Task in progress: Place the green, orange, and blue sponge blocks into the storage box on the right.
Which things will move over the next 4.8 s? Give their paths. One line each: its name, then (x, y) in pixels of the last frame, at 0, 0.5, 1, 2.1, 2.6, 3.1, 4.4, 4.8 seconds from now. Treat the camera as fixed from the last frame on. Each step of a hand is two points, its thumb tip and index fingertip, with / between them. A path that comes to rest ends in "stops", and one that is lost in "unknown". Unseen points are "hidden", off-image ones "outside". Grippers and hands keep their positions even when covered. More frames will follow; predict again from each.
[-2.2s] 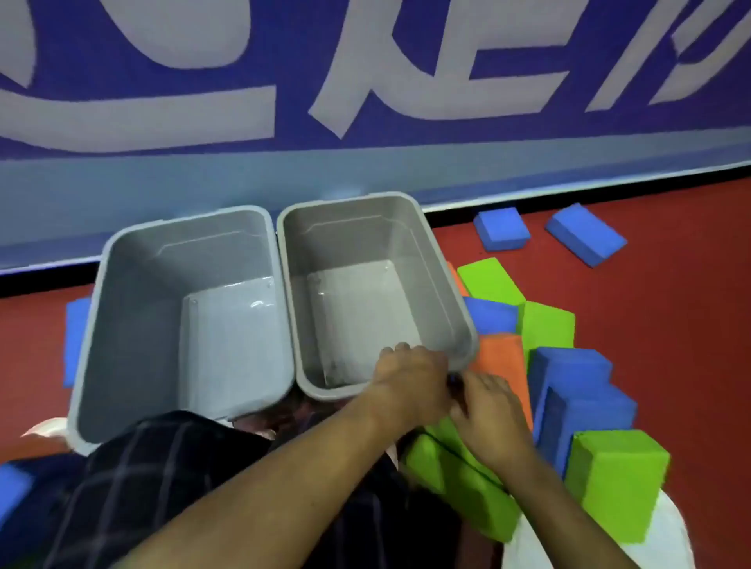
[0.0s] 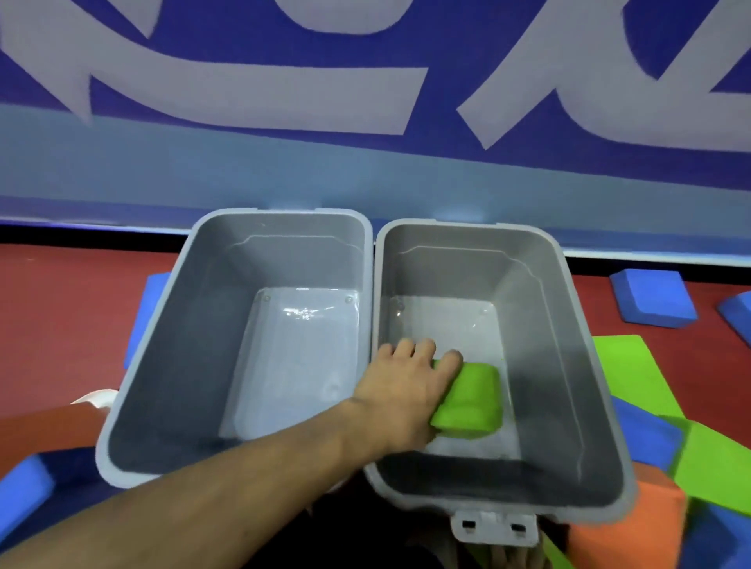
green sponge block: hidden hidden (566, 464) (535, 453) stops
orange sponge block: (630, 522) (630, 522) (630, 522) (660, 558) outside outside (436, 396) (439, 380)
blue sponge block: outside outside hidden outside outside hidden (510, 408) (523, 402)

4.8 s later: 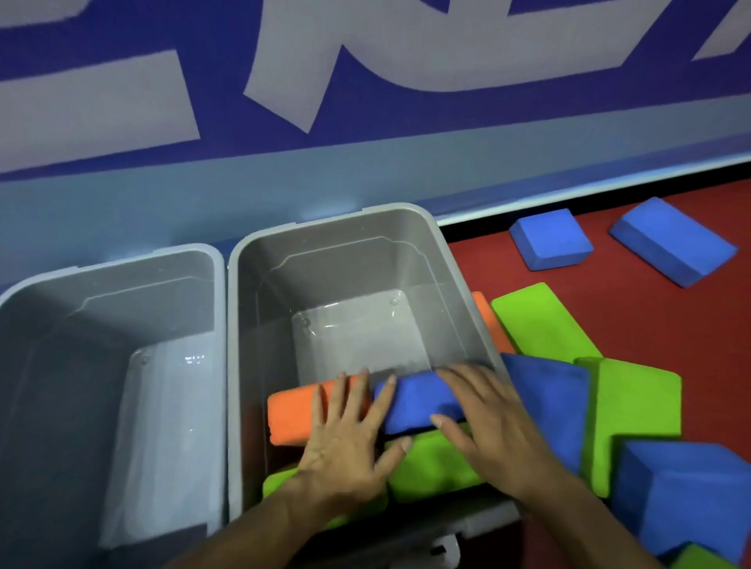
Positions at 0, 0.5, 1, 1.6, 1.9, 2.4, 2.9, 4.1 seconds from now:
blue sponge block: (552, 405) (554, 420) (586, 437) (531, 285) (399, 337) (405, 335) (316, 324) (315, 366)
blue sponge block: (681, 495) (681, 495) (681, 495) (681, 495) (672, 488) (704, 424) (450, 290) (417, 346)
left hand: (407, 437)/(392, 378) (421, 448)/(402, 388) (480, 442)/(467, 355) (464, 329)/(498, 236) (356, 370)/(372, 300) (366, 384)/(390, 308) (272, 371)/(274, 299) (418, 393)/(416, 328)
right hand: (434, 414)/(441, 373) (514, 407)/(509, 340) (569, 445)/(583, 371) (684, 497)/(656, 384) (641, 524)/(599, 447) (667, 441)/(642, 400) (422, 328)/(409, 289) (428, 383)/(433, 345)

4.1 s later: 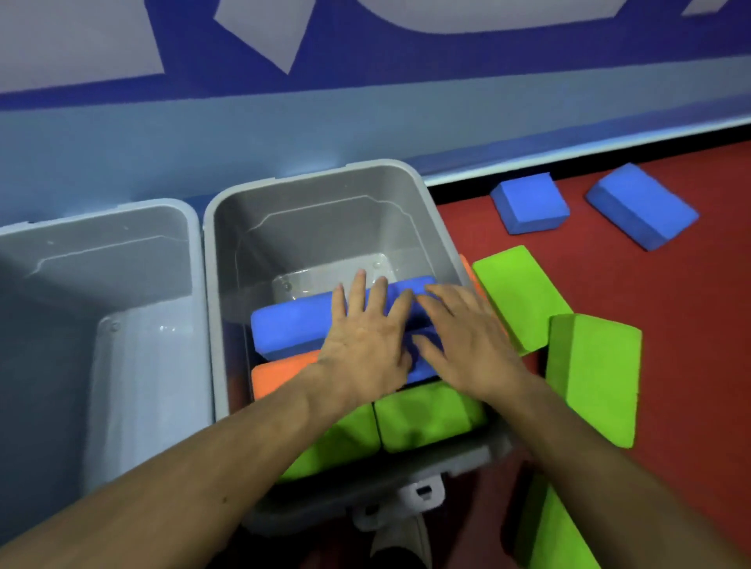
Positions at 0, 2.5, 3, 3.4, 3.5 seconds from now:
green sponge block: (554, 528) (604, 253) (259, 188) (269, 260) (271, 265)
green sponge block: (596, 373) hidden hidden (376, 241) (382, 265)
left hand: (408, 346)/(406, 283) (560, 304)/(600, 218) (276, 238)/(273, 155) (292, 291)/(301, 227) (298, 304)/(299, 238)

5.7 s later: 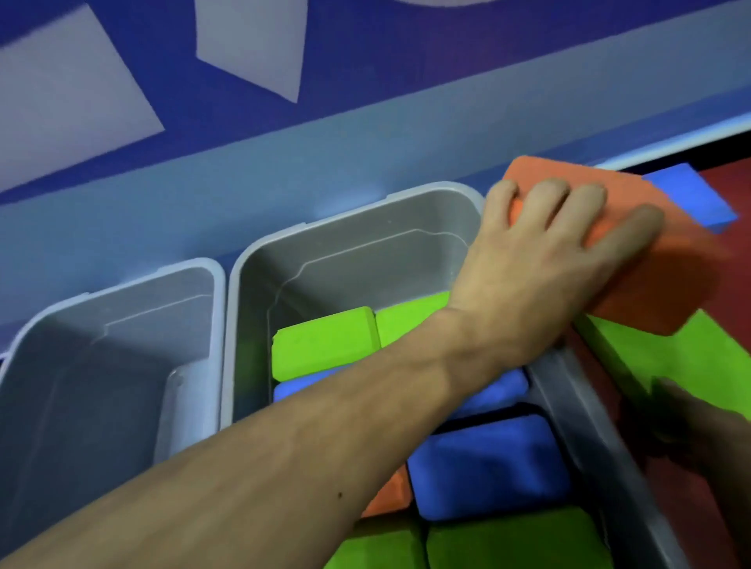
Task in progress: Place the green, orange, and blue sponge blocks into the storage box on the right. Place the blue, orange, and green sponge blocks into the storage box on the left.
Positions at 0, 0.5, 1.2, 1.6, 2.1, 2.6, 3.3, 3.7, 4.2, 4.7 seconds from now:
orange sponge block: (604, 231) (481, 201) (295, 275) (320, 303) (274, 320) stops
green sponge block: (649, 334) (613, 300) (434, 262) (434, 286) (456, 271) stops

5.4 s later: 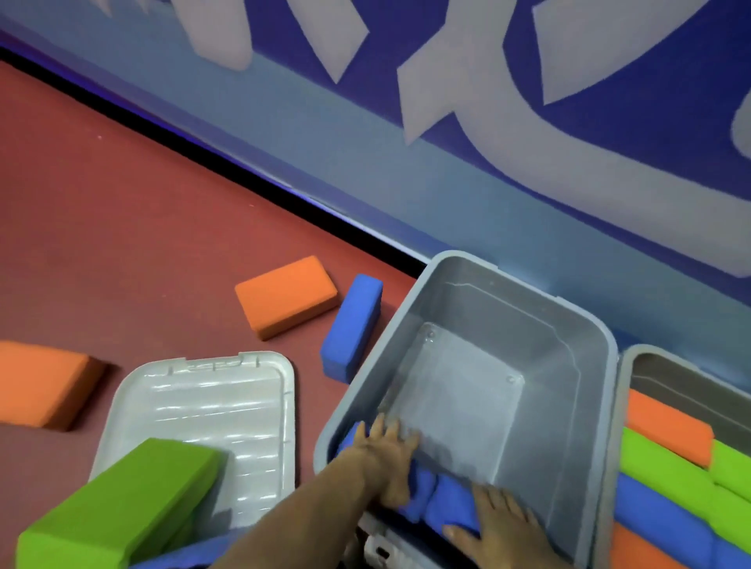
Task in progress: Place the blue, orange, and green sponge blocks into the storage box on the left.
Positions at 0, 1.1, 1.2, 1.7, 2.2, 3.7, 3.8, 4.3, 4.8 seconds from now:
orange sponge block: (286, 296) (289, 293) (283, 290) (226, 154) (464, 430) (416, 423) stops
blue sponge block: (352, 326) (350, 304) (345, 314) (340, 277) (545, 473) hidden hidden (493, 469) (493, 469)
green sponge block: (123, 502) (123, 502) (123, 502) (123, 502) (123, 502) (105, 514) (101, 513) (98, 460) (285, 252)
blue sponge block: (194, 555) hidden hidden hidden hidden outside outside (181, 534) (418, 302)
left hand: (397, 487)/(411, 430) (284, 316)/(274, 324) (283, 307)/(261, 317) (171, 205)/(174, 110) (427, 436)/(465, 371) outside/(104, 531) outside/(117, 516) (86, 497)/(118, 433) (299, 306)/(307, 229)
right hand: (438, 520)/(468, 468) (322, 335)/(324, 319) (323, 331)/(326, 314) (364, 269)/(394, 206) (559, 503)/(546, 405) outside outside outside/(145, 491) (429, 355)/(437, 270)

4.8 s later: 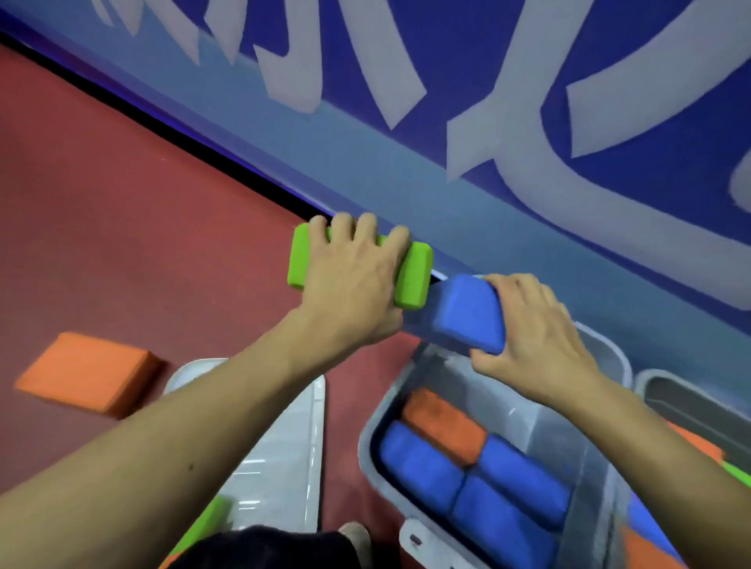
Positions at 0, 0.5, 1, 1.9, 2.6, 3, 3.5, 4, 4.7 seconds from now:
green sponge block: (360, 266) (461, 388) (455, 400) (467, 400) stops
blue sponge block: (460, 314) (538, 441) (522, 440) hidden (530, 441) stops
green sponge block: hidden hidden hidden (124, 544) (153, 445) (214, 343) (515, 327) (517, 353) (477, 365)
orange sponge block: hidden hidden hidden outside (270, 439) (310, 350) (607, 374) (576, 397) (529, 392)
left hand: (381, 306)/(388, 248) (490, 422)/(501, 374) (472, 428)/(487, 375) outside (174, 480)/(196, 402) (215, 375)/(262, 316) (505, 354)/(561, 309) (500, 377)/(551, 350) (460, 412)/(474, 381)
right hand: (479, 353)/(485, 286) (542, 461)/(557, 419) (513, 443)/(530, 407) outside (307, 462)/(277, 424) (344, 374)/(317, 328) (599, 417)/(603, 352) (575, 428)/(580, 375) (510, 401)/(536, 376)

